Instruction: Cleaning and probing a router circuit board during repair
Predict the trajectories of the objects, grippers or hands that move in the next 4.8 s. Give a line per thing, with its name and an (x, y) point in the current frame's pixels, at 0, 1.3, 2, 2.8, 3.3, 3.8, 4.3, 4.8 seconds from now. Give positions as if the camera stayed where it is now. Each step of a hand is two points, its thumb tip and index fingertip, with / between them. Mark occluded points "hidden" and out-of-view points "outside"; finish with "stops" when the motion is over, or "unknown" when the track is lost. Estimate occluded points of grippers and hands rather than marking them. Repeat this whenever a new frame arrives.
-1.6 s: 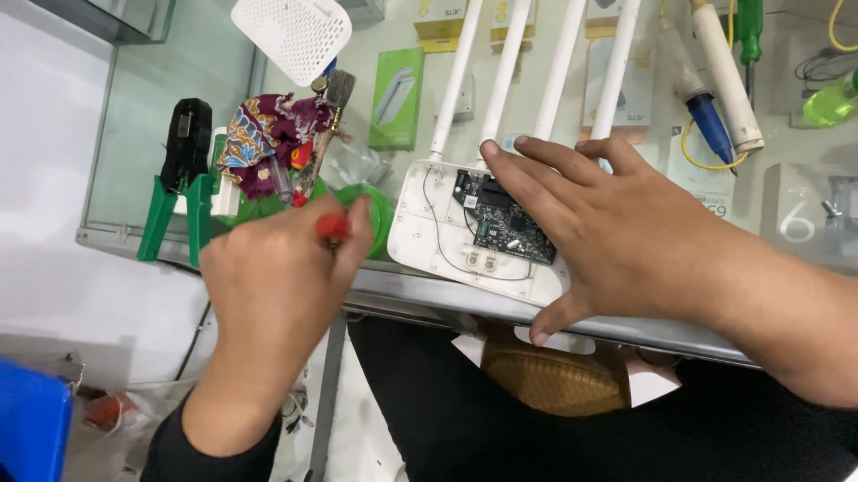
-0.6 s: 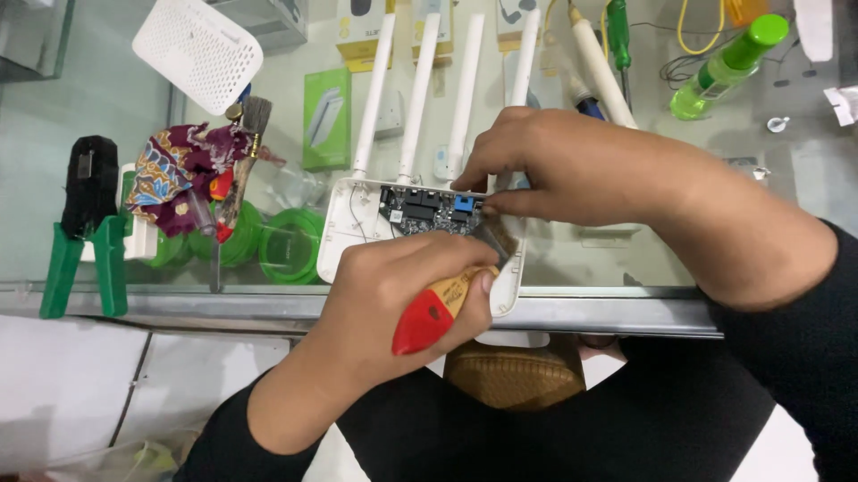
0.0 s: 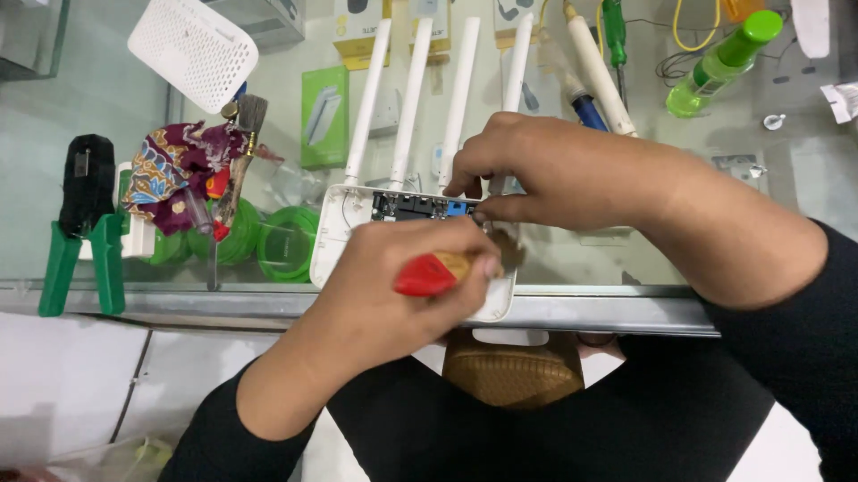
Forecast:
wooden paintbrush with red-tipped handle: (453, 266) (397, 315) (199, 283) (315, 279) (369, 306) (413, 314) (367, 307) (348, 310)
open white router with four antennas and circuit board: (413, 241) (406, 259) (396, 263) (401, 253) (399, 254) (407, 251) (403, 259) (400, 254)
left hand: (489, 280)/(488, 290) (429, 314)/(430, 309) (220, 252)/(236, 247) (346, 270)/(350, 261) (415, 281)/(415, 267) (455, 285)/(442, 276) (418, 292)/(416, 285) (380, 310)/(390, 298)
right hand: (485, 213)/(458, 204) (478, 216)/(454, 204) (486, 225)/(448, 200) (490, 327)/(417, 195) (490, 331)/(423, 190) (490, 331)/(432, 199) stops

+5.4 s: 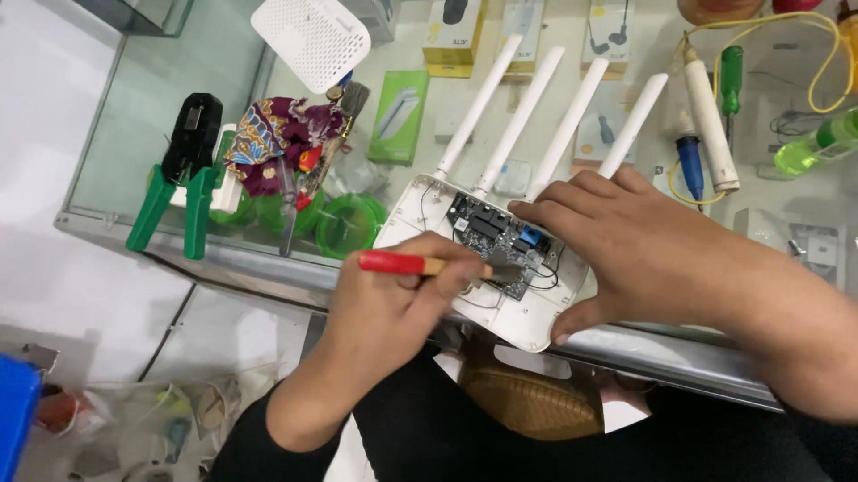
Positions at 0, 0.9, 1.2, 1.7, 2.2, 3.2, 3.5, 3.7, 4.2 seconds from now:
wooden paintbrush with red-tipped handle: (436, 268) (449, 268) (448, 275) (479, 287) (446, 236) (452, 284) (480, 308) (475, 285) (359, 269)
left hand: (463, 266)/(472, 264) (465, 257)/(457, 278) (468, 262)/(470, 258) (515, 282)/(502, 253) (500, 236)/(474, 258) (494, 295)/(503, 289) (522, 314)/(523, 302) (520, 303)/(524, 296) (383, 252)/(396, 234)
right hand: (550, 347)/(516, 207) (549, 346)/(515, 205) (547, 346)/(514, 205) (550, 349)/(515, 212) (551, 347)/(518, 208) (550, 348)/(518, 211) (551, 350)/(518, 213) (552, 351)/(517, 213) (516, 363)/(508, 193)

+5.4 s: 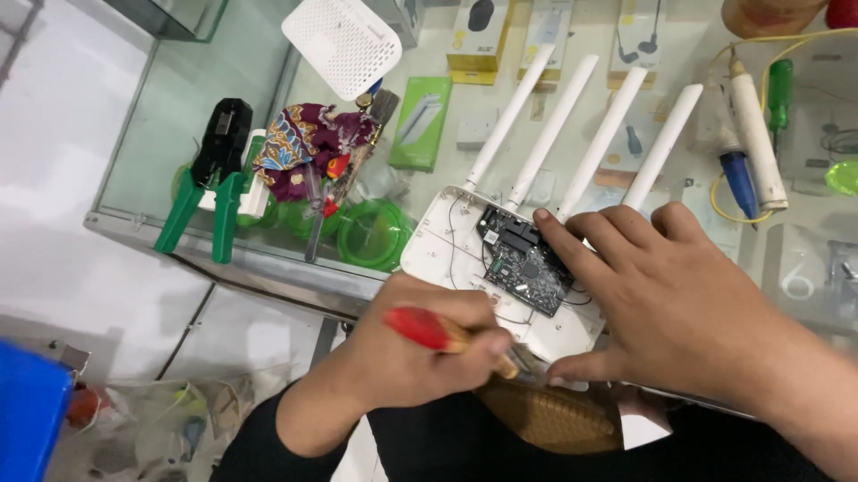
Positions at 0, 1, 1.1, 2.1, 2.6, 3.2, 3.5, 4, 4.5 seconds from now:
wooden paintbrush with red-tipped handle: (466, 344) (381, 259) (378, 257) (384, 234) (448, 278) (402, 316) (504, 308) (452, 316) (475, 278)
open white router with four antennas and circuit board: (507, 278) (493, 260) (493, 261) (504, 193) (499, 189) (496, 194) (497, 187) (492, 191) (483, 206)
left hand: (490, 316)/(473, 340) (391, 263)/(392, 243) (390, 261)/(392, 244) (391, 237)/(386, 193) (495, 273)/(477, 236) (422, 280)/(427, 265) (532, 305)/(529, 278) (485, 286)/(505, 284) (502, 245)/(527, 241)
right hand: (547, 378)/(545, 209) (603, 259)/(608, 232) (602, 239)/(604, 214) (548, 196)/(543, 135) (540, 196)/(544, 158) (535, 197)/(541, 160) (538, 196)/(543, 156) (533, 201)/(537, 157) (564, 134)/(523, 158)

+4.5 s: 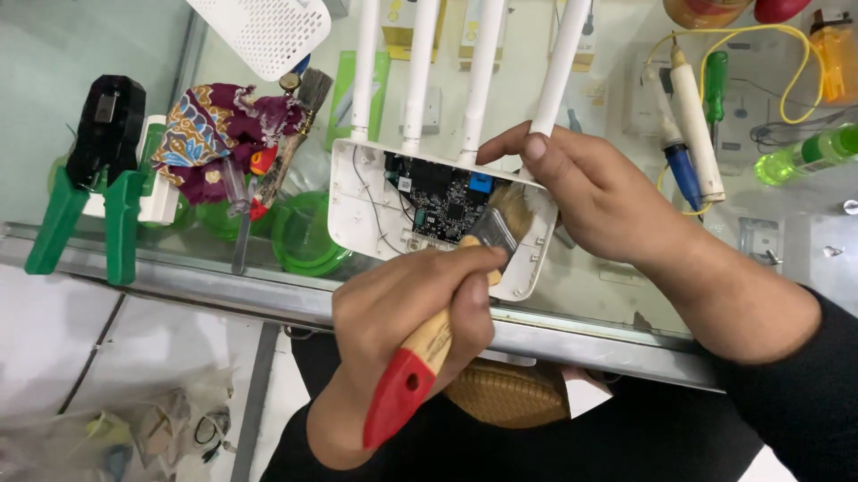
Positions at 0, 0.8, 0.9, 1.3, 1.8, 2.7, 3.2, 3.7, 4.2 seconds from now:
wooden paintbrush with red-tipped handle: (445, 319) (483, 334) (461, 365) (475, 349) (329, 331) (398, 347) (326, 329) (286, 325) (277, 320)
open white router with four antennas and circuit board: (442, 218) (434, 226) (434, 229) (434, 230) (442, 224) (445, 214) (444, 225) (445, 232) (446, 236)
left hand: (475, 282)/(499, 270) (508, 322)/(484, 339) (515, 327)/(498, 344) (509, 319)/(486, 349) (379, 311)/(366, 291) (432, 313)/(417, 311) (357, 297)/(353, 280) (323, 289)/(327, 276) (310, 284)/(336, 287)
right hand: (530, 141)/(482, 163) (518, 153)/(484, 176) (517, 155)/(482, 177) (516, 157)/(482, 183) (522, 157)/(490, 177) (525, 152)/(494, 172) (522, 157)/(492, 180) (524, 160)/(494, 183) (521, 162)/(494, 188)

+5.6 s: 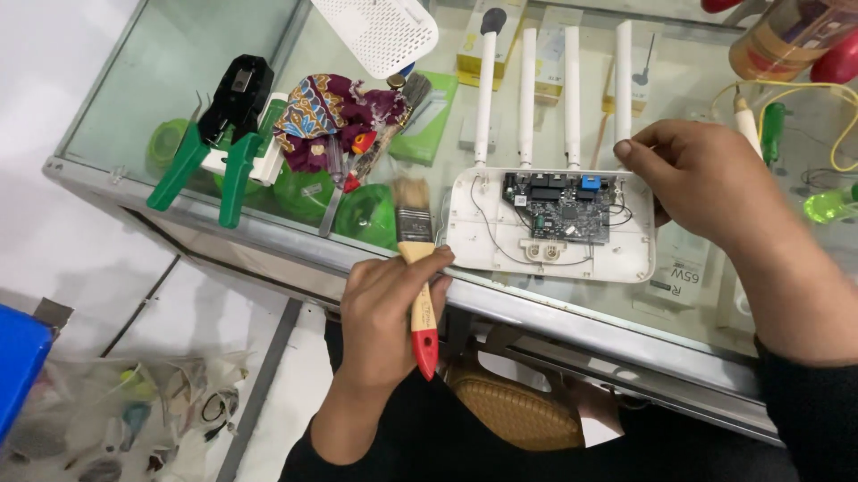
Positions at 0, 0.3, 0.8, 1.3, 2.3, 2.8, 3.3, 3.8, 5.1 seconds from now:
wooden paintbrush with red-tipped handle: (418, 274) (437, 282) (398, 242) (466, 212) (477, 180) (476, 194) (477, 192) (458, 166) (530, 219)
open white router with four antennas and circuit board: (550, 224) (565, 215) stops
left hand: (444, 277)/(448, 258) (461, 283)/(468, 264) (430, 229)/(433, 203) (470, 197)/(494, 175) (498, 180)/(480, 182) (504, 207)/(469, 215) (506, 204)/(480, 222) (487, 174)/(453, 194) (564, 209)/(527, 219)
right hand: (623, 148)/(624, 172) (643, 135)/(660, 169) (559, 281)/(570, 132) (552, 287)/(558, 151) (551, 283)/(561, 153) (554, 287)/(569, 152) (559, 289)/(570, 154) (552, 286)/(558, 154) (553, 283)/(559, 156)

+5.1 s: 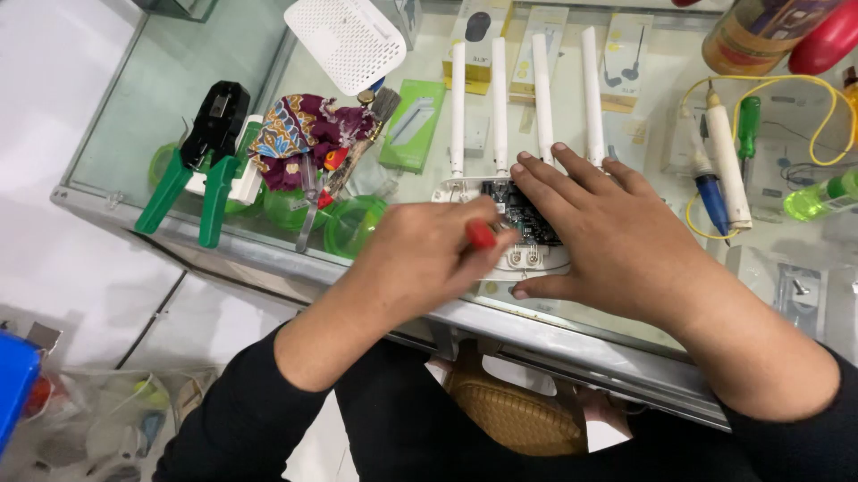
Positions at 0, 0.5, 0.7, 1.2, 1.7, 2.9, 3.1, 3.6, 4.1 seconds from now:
wooden paintbrush with red-tipped handle: (480, 236) (466, 205) (485, 220) (453, 195) (464, 211) (412, 211) (429, 226) (333, 181) (416, 4)
left hand: (511, 226)/(480, 235) (492, 203)/(472, 210) (499, 210)/(473, 208) (486, 197)/(471, 216) (486, 210)/(464, 228) (438, 219)/(394, 239) (452, 223)/(440, 229) (352, 167)/(378, 171) outside/(395, 29)
right hand: (518, 295)/(518, 169) (516, 297)/(519, 169) (517, 298)/(518, 169) (516, 298)/(518, 168) (516, 298)/(518, 168) (516, 297)/(520, 167) (518, 298)/(522, 168) (545, 237)/(534, 155) (626, 184)/(619, 178)

